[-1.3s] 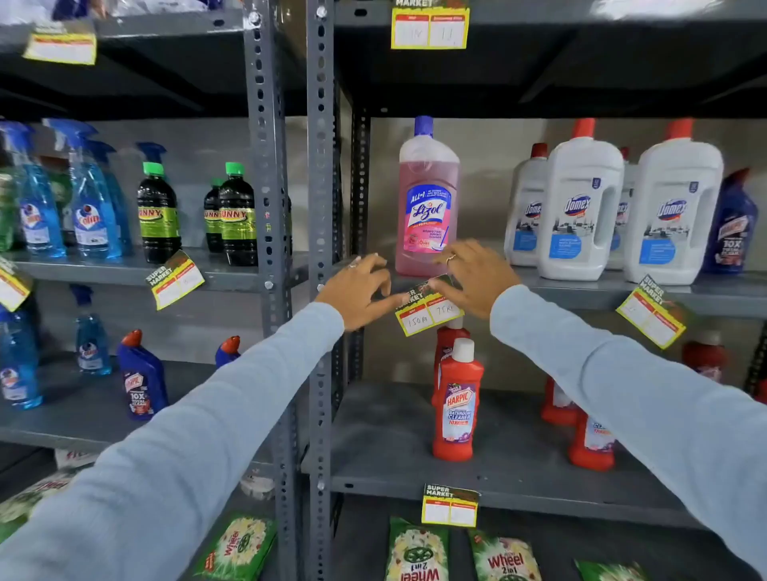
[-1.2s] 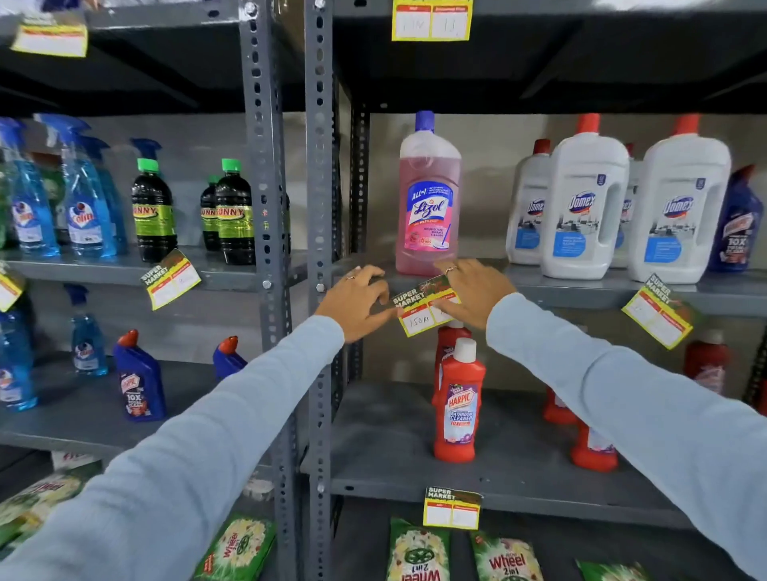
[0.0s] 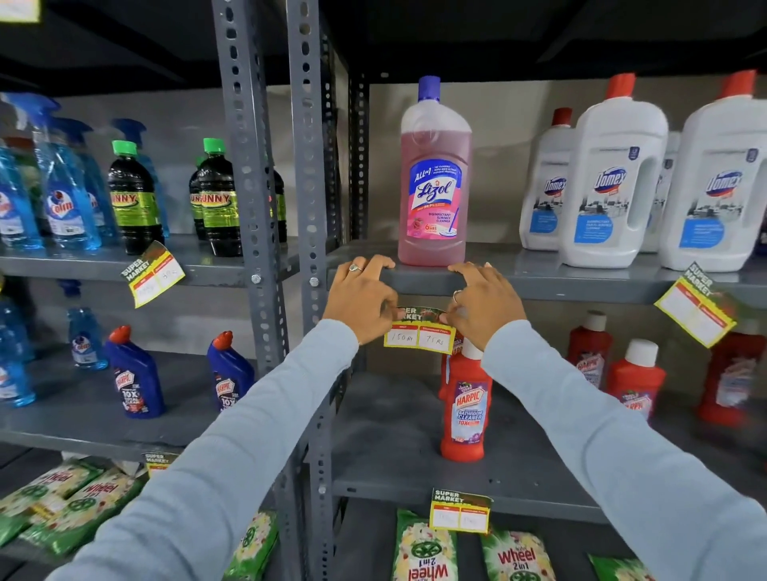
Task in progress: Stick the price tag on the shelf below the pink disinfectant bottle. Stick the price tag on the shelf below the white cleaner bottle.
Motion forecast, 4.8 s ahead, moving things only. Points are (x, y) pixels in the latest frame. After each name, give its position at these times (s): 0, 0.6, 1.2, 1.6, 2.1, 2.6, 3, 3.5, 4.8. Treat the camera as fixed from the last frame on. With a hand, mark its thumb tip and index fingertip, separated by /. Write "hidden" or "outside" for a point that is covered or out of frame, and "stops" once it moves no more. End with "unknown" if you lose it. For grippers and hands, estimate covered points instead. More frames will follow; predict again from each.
yellow supermarket price tag: (419, 331) (423, 303) stops
yellow supermarket price tag: (698, 307) (698, 307) (698, 307) (698, 307) (698, 307) (719, 317) (718, 346) (737, 317) (763, 315)
left hand: (402, 310)/(392, 312) (408, 276)/(389, 286) (431, 276)/(399, 275) (401, 272)/(400, 267) (708, 273)/(693, 248) (718, 280)/(726, 287) (703, 322)/(705, 326) (711, 298)/(697, 302) (730, 282)/(707, 279)
right hand: (444, 313)/(448, 300) (442, 282)/(454, 286) (453, 279)/(465, 279) (471, 310)/(480, 287) (747, 310)/outside (734, 296)/(739, 307) (735, 330)/(733, 329) (747, 286)/(752, 298) outside/(763, 281)

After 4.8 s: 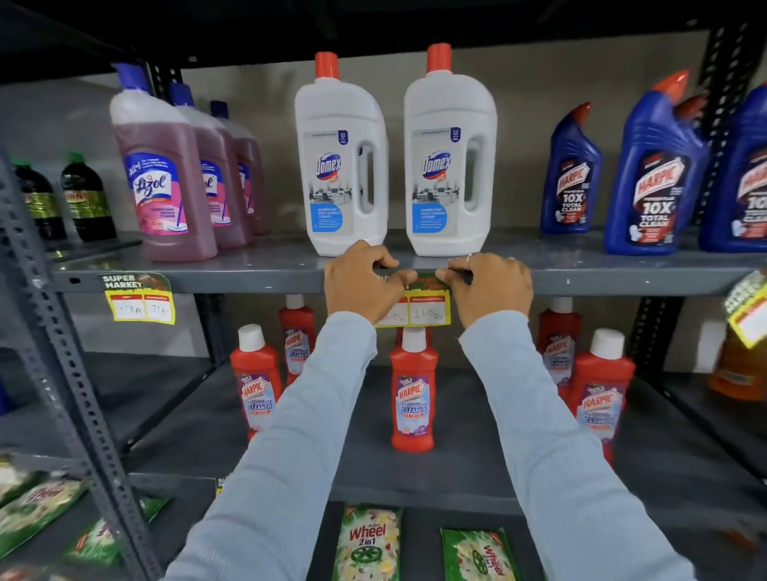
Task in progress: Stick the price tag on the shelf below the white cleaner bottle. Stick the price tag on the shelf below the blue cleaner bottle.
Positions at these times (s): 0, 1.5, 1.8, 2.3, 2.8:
yellow supermarket price tag: (416, 302) (510, 305) stops
yellow supermarket price tag: (750, 309) outside (743, 345) (764, 312) (760, 302)
left hand: (414, 268)/(396, 265) (737, 283)/(712, 285) (718, 315)/(699, 318) (735, 281)/(709, 292) (738, 275)/(702, 281)
right hand: (448, 263)/(455, 265) outside (766, 325)/outside outside outside

